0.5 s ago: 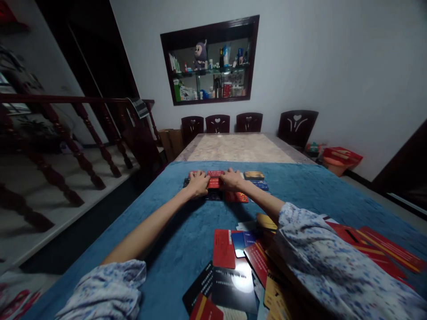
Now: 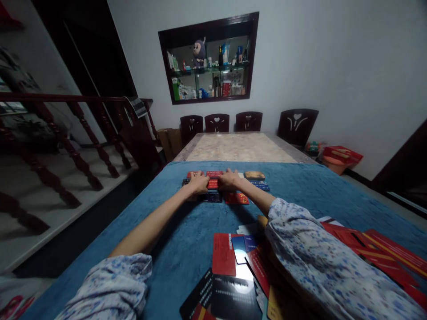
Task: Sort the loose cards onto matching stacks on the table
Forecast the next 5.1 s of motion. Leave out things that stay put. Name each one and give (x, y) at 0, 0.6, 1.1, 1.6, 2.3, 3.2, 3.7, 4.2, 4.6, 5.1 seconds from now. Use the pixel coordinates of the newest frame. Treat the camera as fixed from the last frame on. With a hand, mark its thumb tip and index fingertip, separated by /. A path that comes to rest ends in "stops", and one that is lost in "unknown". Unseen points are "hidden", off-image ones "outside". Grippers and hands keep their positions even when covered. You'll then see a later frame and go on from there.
red card with gold emblem: (223, 254) (223, 254) (223, 254) (223, 254) (227, 251) (217, 239) (208, 236) (207, 236) (207, 230) (207, 225)
left hand: (203, 189)/(207, 185) (203, 189)/(205, 187) (202, 190)/(206, 185) (207, 211)/(211, 206) (231, 256)/(227, 252) (213, 250)/(218, 245) (205, 250)/(200, 255) (199, 250)/(196, 262) (194, 237)/(196, 249) (195, 231)/(203, 230)
right hand: (220, 190)/(220, 183) (221, 188)/(220, 184) (222, 190)/(221, 184) (229, 194)/(227, 189) (231, 226)/(221, 228) (225, 235)/(220, 236) (221, 239)/(214, 233) (217, 238)/(212, 236) (218, 227)/(214, 228) (220, 221)/(214, 219)

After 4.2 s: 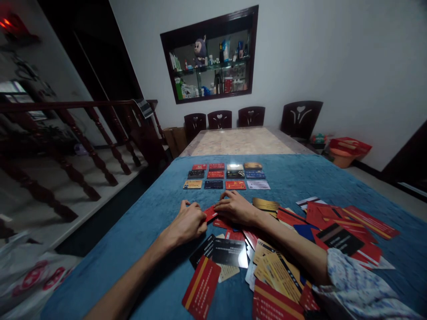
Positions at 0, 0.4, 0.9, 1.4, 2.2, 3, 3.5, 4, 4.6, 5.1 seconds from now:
red card with gold emblem: (210, 214) (210, 209) (210, 206) (209, 206) (209, 206) (211, 205) (209, 198) (204, 181) (198, 163) (198, 163)
left hand: (203, 222)/(201, 230) (199, 212)/(201, 221) (199, 208)/(207, 208) (198, 210)/(204, 205) (201, 215)/(206, 202) (203, 215)/(208, 201) (201, 207)/(204, 198) (196, 189)/(201, 180) (190, 170)/(194, 165) (190, 167)/(193, 166)
right hand: (217, 214)/(214, 214) (218, 206)/(215, 207) (221, 202)/(215, 201) (222, 208)/(213, 196) (221, 208)/(215, 197) (222, 211)/(217, 197) (221, 202)/(218, 194) (215, 186)/(214, 179) (206, 168)/(206, 164) (204, 168)/(205, 164)

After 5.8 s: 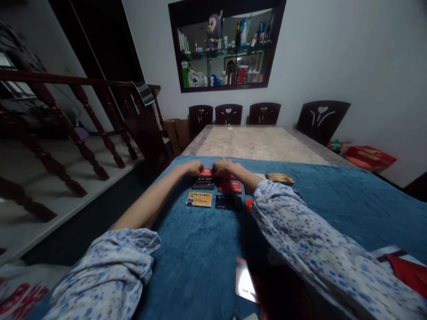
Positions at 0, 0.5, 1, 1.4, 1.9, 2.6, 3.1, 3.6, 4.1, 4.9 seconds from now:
red card with text and black stripe: (248, 280) (248, 280) (248, 280) (248, 280) (248, 280) (248, 280) (248, 280) (249, 280) (226, 257) (231, 240)
left hand: (197, 175)/(202, 175) (198, 177)/(202, 177) (199, 175)/(205, 172) (194, 170)/(200, 165) (201, 176)/(203, 178) (215, 219)/(219, 222) (242, 271)/(247, 259) (253, 302)/(249, 273) (223, 274)/(224, 255) (221, 247)/(222, 249)
right hand: (214, 176)/(215, 173) (215, 176)/(216, 174) (215, 177)/(216, 173) (219, 172)/(216, 166) (226, 170)/(224, 172) (244, 199)/(243, 203) (256, 223)/(253, 227) (249, 237)/(245, 239) (241, 272)/(238, 254) (243, 243)/(235, 241)

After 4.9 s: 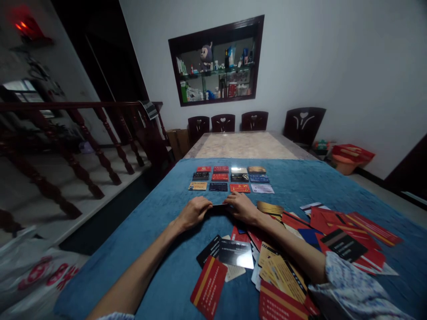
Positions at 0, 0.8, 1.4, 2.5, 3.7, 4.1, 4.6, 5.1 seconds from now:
red card with text and black stripe: (219, 206) (221, 202) (220, 201) (217, 203) (217, 204) (219, 204) (220, 201) (221, 181)
left hand: (211, 206)/(212, 210) (212, 207)/(216, 208) (209, 202)/(212, 204) (207, 206)/(213, 199) (210, 213)/(213, 196) (212, 212)/(215, 198) (211, 206)/(218, 198) (211, 189)/(217, 183)
right hand: (227, 207)/(222, 208) (224, 197)/(219, 196) (223, 202)/(219, 198) (226, 205)/(222, 198) (227, 211)/(223, 198) (227, 211)/(226, 201) (228, 210)/(229, 201) (229, 190)/(229, 184)

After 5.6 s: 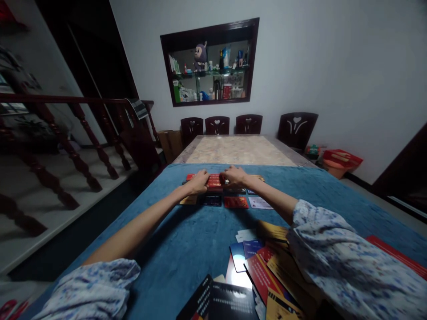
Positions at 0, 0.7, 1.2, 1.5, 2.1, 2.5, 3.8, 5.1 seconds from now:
right hand: (222, 187)/(223, 182) (222, 181)/(221, 177) (222, 182)/(220, 179) (220, 183)/(220, 179) (221, 181)/(222, 175) (228, 181)/(225, 176) (276, 223)/(268, 218) (292, 248)/(281, 229)

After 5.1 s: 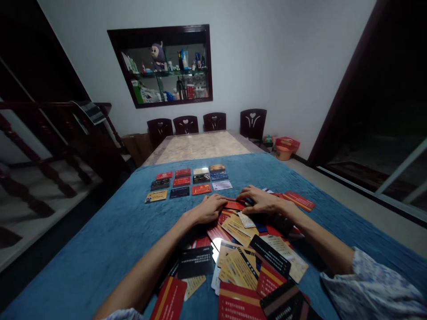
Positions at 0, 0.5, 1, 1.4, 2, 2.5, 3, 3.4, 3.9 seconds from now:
red card with black stripe: (234, 205) (230, 203) (228, 197) (227, 196) (219, 193) (213, 191) (199, 199) (191, 203) (189, 205)
left hand: (221, 208)/(230, 207) (219, 205)/(226, 204) (216, 198)/(222, 200) (215, 197)/(220, 196) (210, 201)/(217, 201) (206, 196)/(210, 194) (190, 200)/(194, 198) (180, 209)/(185, 202) (179, 211)/(185, 205)
right hand: (242, 213)/(236, 203) (240, 204)/(235, 204) (238, 198)/(236, 202) (238, 198)/(235, 202) (227, 192)/(224, 193) (216, 193)/(214, 196) (207, 203)/(205, 205) (201, 201)/(198, 203) (201, 205)/(194, 199)

